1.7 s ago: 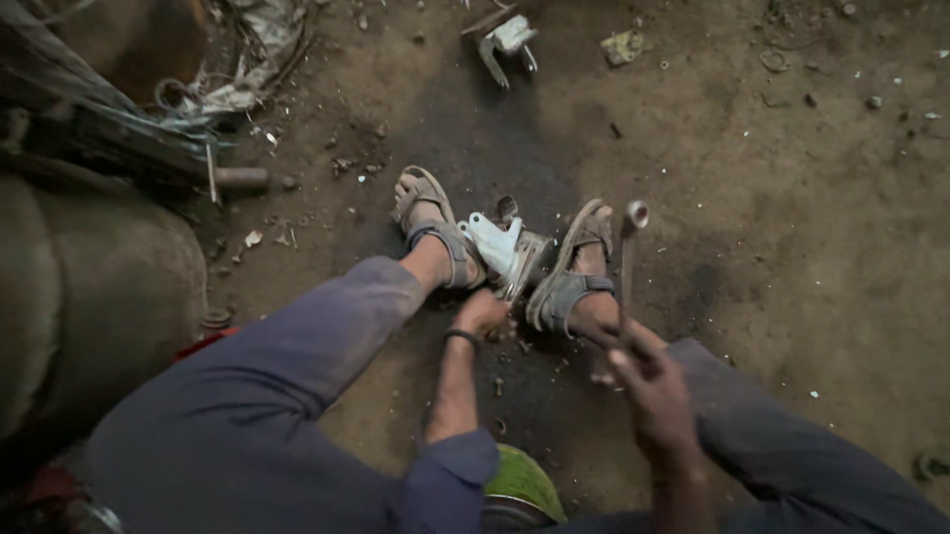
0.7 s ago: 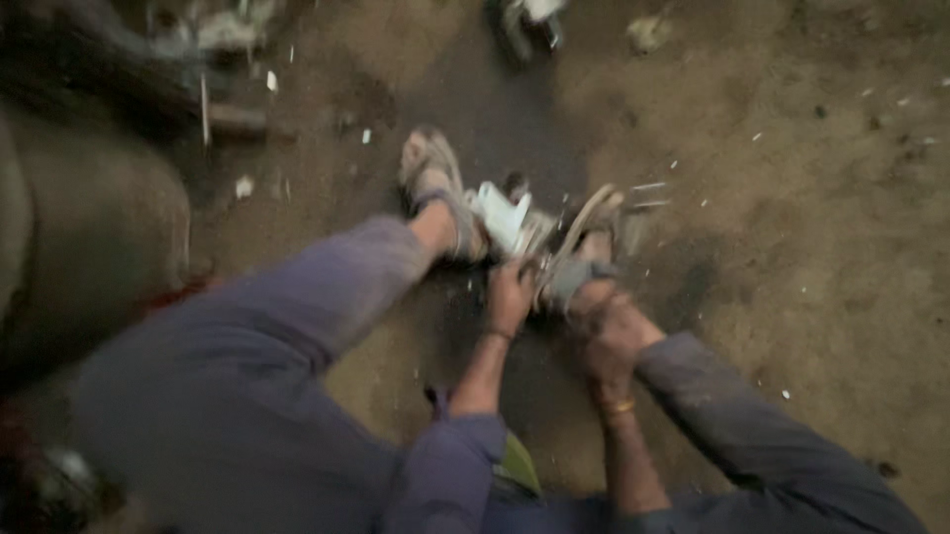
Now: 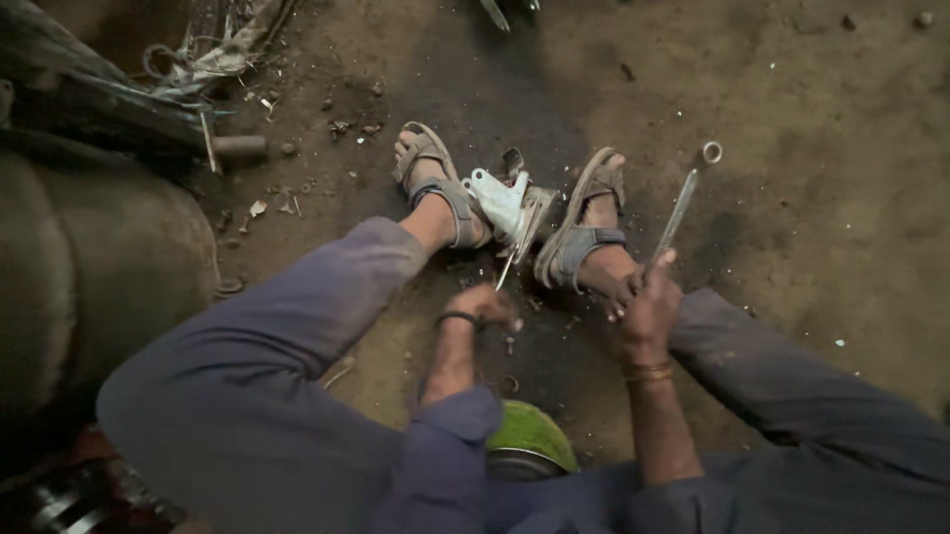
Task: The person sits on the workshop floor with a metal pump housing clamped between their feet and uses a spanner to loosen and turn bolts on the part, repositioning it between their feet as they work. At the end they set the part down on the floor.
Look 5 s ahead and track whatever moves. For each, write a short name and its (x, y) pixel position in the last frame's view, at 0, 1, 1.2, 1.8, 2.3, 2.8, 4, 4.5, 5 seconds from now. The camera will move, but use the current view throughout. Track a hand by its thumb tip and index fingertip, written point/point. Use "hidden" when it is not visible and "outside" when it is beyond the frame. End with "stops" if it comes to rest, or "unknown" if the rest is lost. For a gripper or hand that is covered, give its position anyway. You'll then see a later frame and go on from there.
silver metal pump housing: (506, 206) (506, 206) (508, 208) (508, 221) (514, 222) (517, 224) (495, 222) (489, 206) (494, 203)
long ring spanner: (669, 233) (540, 294) (546, 290) (552, 273) (538, 313) (533, 319) (500, 306) (483, 298) (513, 270)
left hand: (479, 223)/(477, 218) (478, 212)/(464, 193) (504, 217)/(496, 201) (518, 199)/(496, 198) (516, 198)/(499, 192) (518, 191)/(499, 200) (493, 186)/(475, 202) (488, 239)/(483, 227) (457, 215)/(450, 215)
right hand: (673, 255)/(642, 291) (539, 316)/(541, 315) (546, 302)/(553, 305) (561, 272)/(584, 278) (535, 322)/(536, 354) (533, 334)/(535, 363) (487, 312)/(474, 327) (483, 310)/(464, 325) (551, 248)/(520, 253)

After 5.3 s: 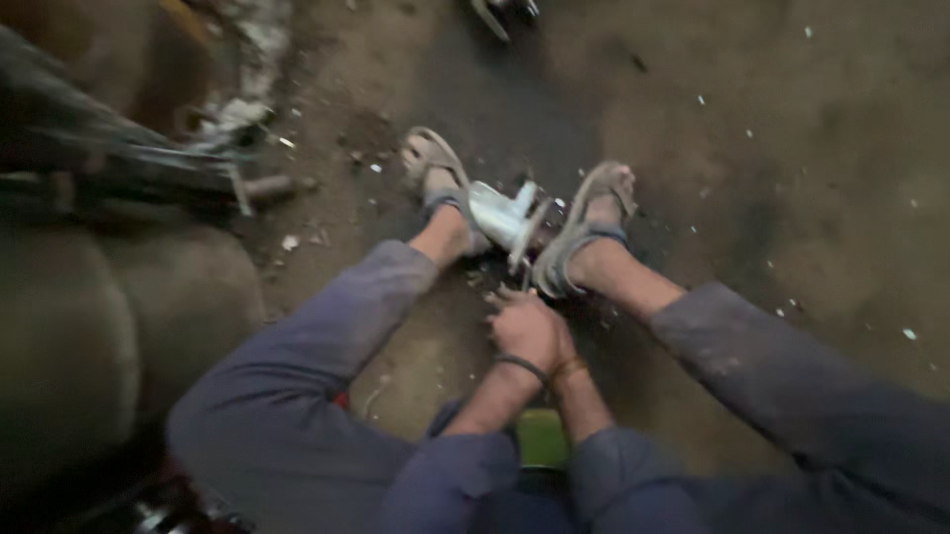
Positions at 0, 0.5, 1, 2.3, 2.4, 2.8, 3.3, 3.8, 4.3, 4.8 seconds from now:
long ring spanner: (525, 289) (518, 303) (518, 296) (511, 312) (513, 311) (523, 313) (536, 312) (532, 308) (524, 298) (520, 303)
left hand: (494, 231)/(486, 237) (524, 325)/(524, 334) (524, 309)/(525, 320) (501, 258)/(497, 259) (493, 231)/(488, 231) (500, 220)/(494, 212) (514, 245)/(500, 224) (500, 323)/(490, 306) (518, 312)/(515, 309) (511, 317)/(512, 311)
right hand: (538, 287)/(500, 295) (508, 321)/(500, 309) (508, 314)/(499, 300) (464, 347)/(489, 323) (462, 342)/(491, 321) (480, 333)/(522, 307) (497, 336)/(540, 310) (512, 336)/(529, 306) (561, 271)/(576, 261) (555, 271)/(573, 265)

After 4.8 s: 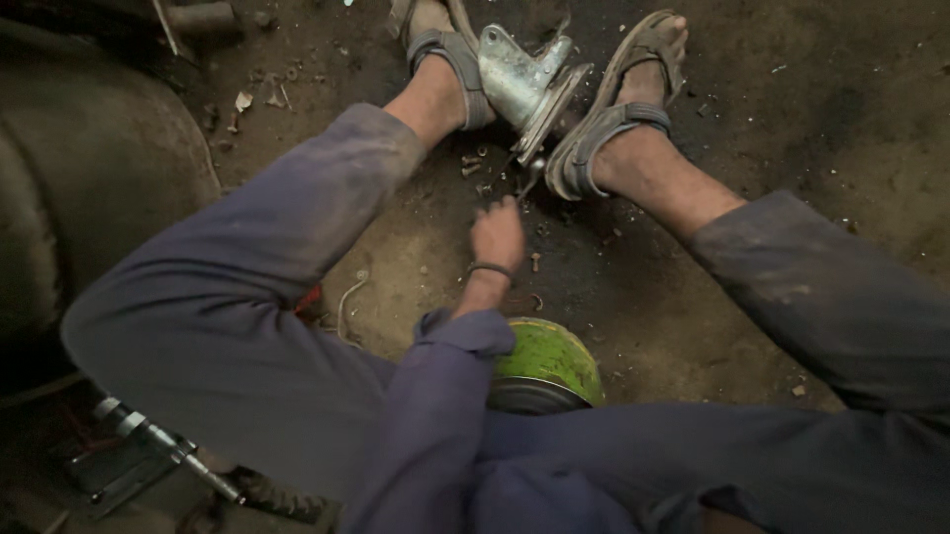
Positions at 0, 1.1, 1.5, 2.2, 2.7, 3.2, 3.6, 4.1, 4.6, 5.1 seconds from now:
silver metal pump housing: (527, 86) (527, 86) (527, 86) (527, 86) (527, 86) (527, 86) (527, 86) (527, 86) (527, 86) (571, 95)
long ring spanner: (520, 199) (530, 168) (529, 177) (529, 199) (529, 208) (501, 205) (504, 197) (507, 208) (513, 210) (558, 231)
left hand: (508, 214)/(509, 208) (535, 180)/(533, 191) (532, 195)/(530, 201) (522, 233)/(520, 232) (514, 244)/(504, 235) (481, 235)/(469, 210) (487, 219)/(485, 224) (493, 237)/(500, 248) (511, 119)/(497, 92) (554, 255)/(543, 250)
right hand: (568, 160)/(589, 155) (562, 156)/(587, 160) (568, 156)/(596, 165) (524, 206)/(528, 220) (528, 205)/(512, 223) (505, 208)/(487, 193) (503, 198)/(483, 187) (463, 215)/(465, 220) (483, 210)/(511, 199) (569, 117)/(608, 55)

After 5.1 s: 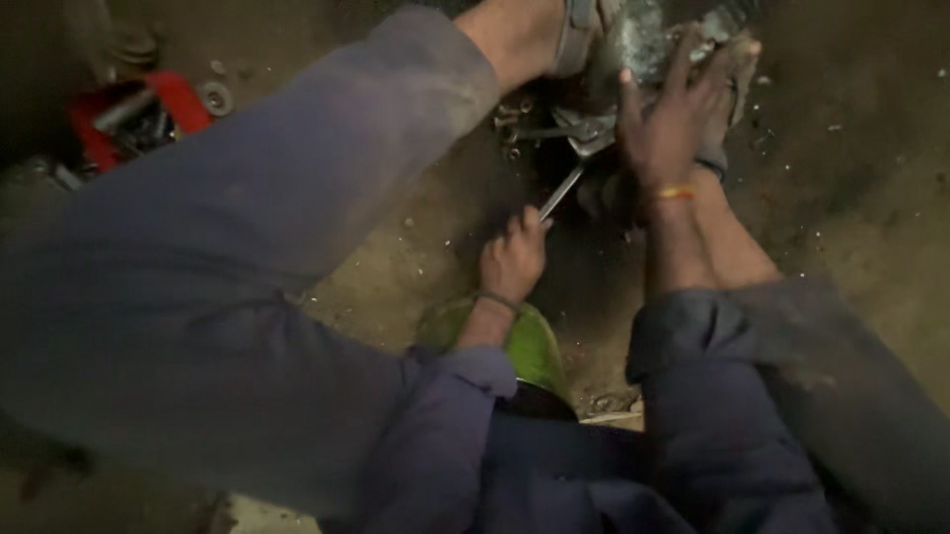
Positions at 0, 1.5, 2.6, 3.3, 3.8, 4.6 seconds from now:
silver metal pump housing: (638, 62) (635, 61) (640, 59) (594, 75) (576, 83) (583, 87)
long ring spanner: (554, 202) (582, 202) (573, 187) (517, 191) (511, 196) (505, 193)
short thin spanner: (540, 133) (533, 157) (540, 144) (529, 140) stops
left hand: (543, 228)/(530, 216) (581, 226)/(570, 214) (565, 215)/(565, 216) (520, 206)/(506, 205) (508, 215)/(492, 213) (500, 210)/(481, 215)
right hand: (617, 83)/(690, 29) (572, 156)/(572, 108) (604, 174)/(584, 107) (589, 122)/(559, 104) (581, 119)/(556, 100) (562, 129)/(549, 122)

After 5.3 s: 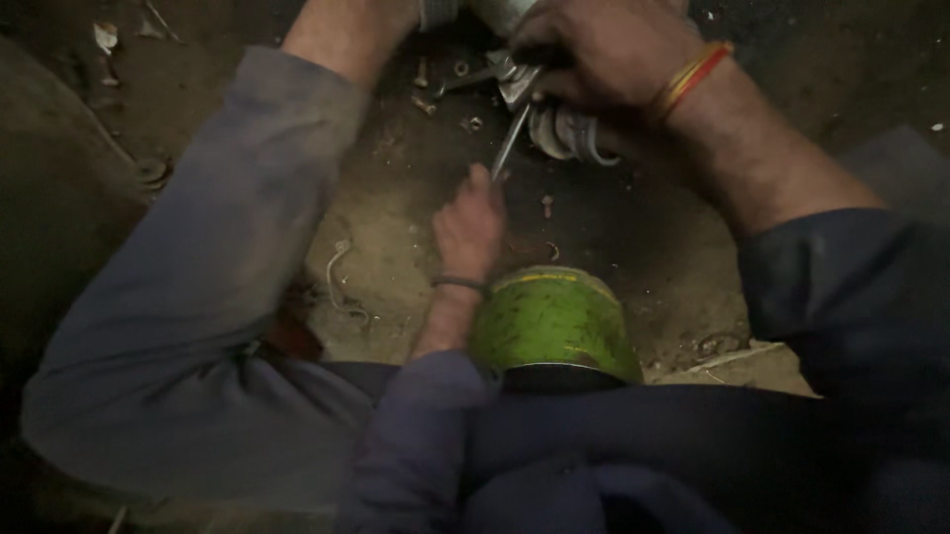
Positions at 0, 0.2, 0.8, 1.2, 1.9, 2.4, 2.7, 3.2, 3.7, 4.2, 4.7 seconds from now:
silver metal pump housing: (512, 18) (506, 16) (495, 18) (497, 9) outside outside stops
long ring spanner: (502, 157) (519, 158) (492, 165) (486, 164) (490, 150) (503, 117) (520, 123) (532, 137) (519, 142) (480, 137) (453, 143)
short thin spanner: (469, 80) (466, 100) (474, 98) (468, 84) (467, 76) (469, 97) (469, 97) (477, 79) (478, 81) (473, 69) (455, 63)
left hand: (494, 179)/(483, 183) (520, 187)/(507, 201) (487, 195)/(472, 201) (483, 185)/(467, 191) (488, 170)/(472, 171) (457, 23)/(446, 40) (443, 16)/(437, 9) (458, 83)/(462, 71) (455, 80)/(453, 79) (445, 66)/(441, 86) (421, 63)/(411, 88)
right hand: (541, 89)/(521, 46) (532, 83)/(511, 45) (507, 104)/(500, 70) (512, 121)/(502, 67) (510, 108)/(492, 61) (526, 28)/(552, 23) (500, 120)/(524, 78) (530, 140)/(520, 134) (509, 156)/(491, 169) (482, 155)/(453, 199) (452, 167)/(423, 203)

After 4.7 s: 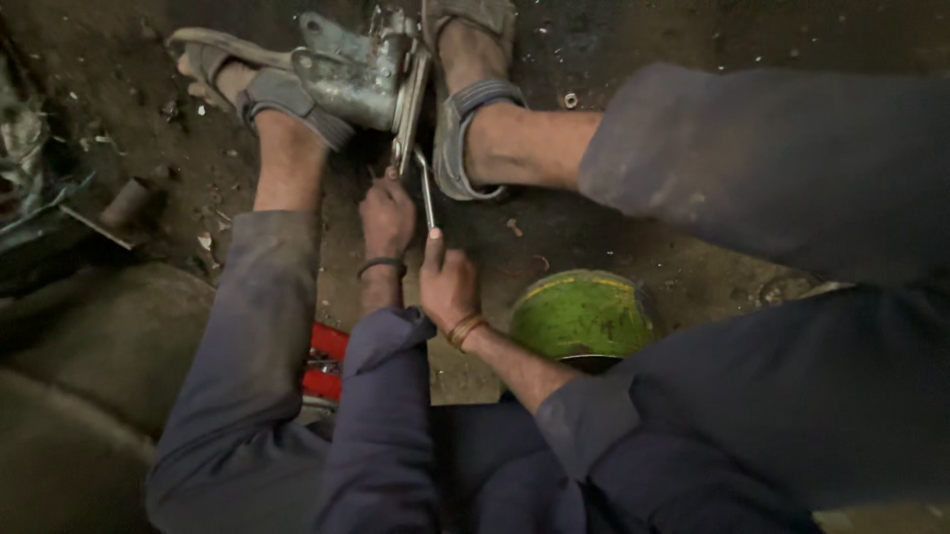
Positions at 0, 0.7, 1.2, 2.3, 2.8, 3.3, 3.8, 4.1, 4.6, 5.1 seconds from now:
long ring spanner: (430, 215) (421, 223) (434, 231) (474, 158) (475, 182) (462, 200) (471, 197) (480, 200) (497, 199) (471, 218)
short thin spanner: (395, 163) (391, 169) (401, 170) (437, 192) (437, 216) (419, 207) (418, 204) (429, 199) (442, 191) (430, 192)
left hand: (390, 170)/(397, 189) (387, 172)/(395, 194) (404, 179)/(413, 196) (364, 118)/(390, 150) (328, 111)/(359, 149) (327, 128)/(354, 162) (383, 156)/(410, 180) (439, 183)/(471, 205) (455, 190)/(473, 208) (439, 197)/(444, 199)
right hand: (432, 234)/(431, 269) (419, 246)/(417, 283) (428, 245)/(425, 274) (490, 164)/(499, 155) (459, 195)/(481, 200) (470, 208)/(484, 231) (478, 214)/(495, 241) (485, 217)/(503, 245) (502, 207)/(511, 231) (474, 236)/(479, 271)

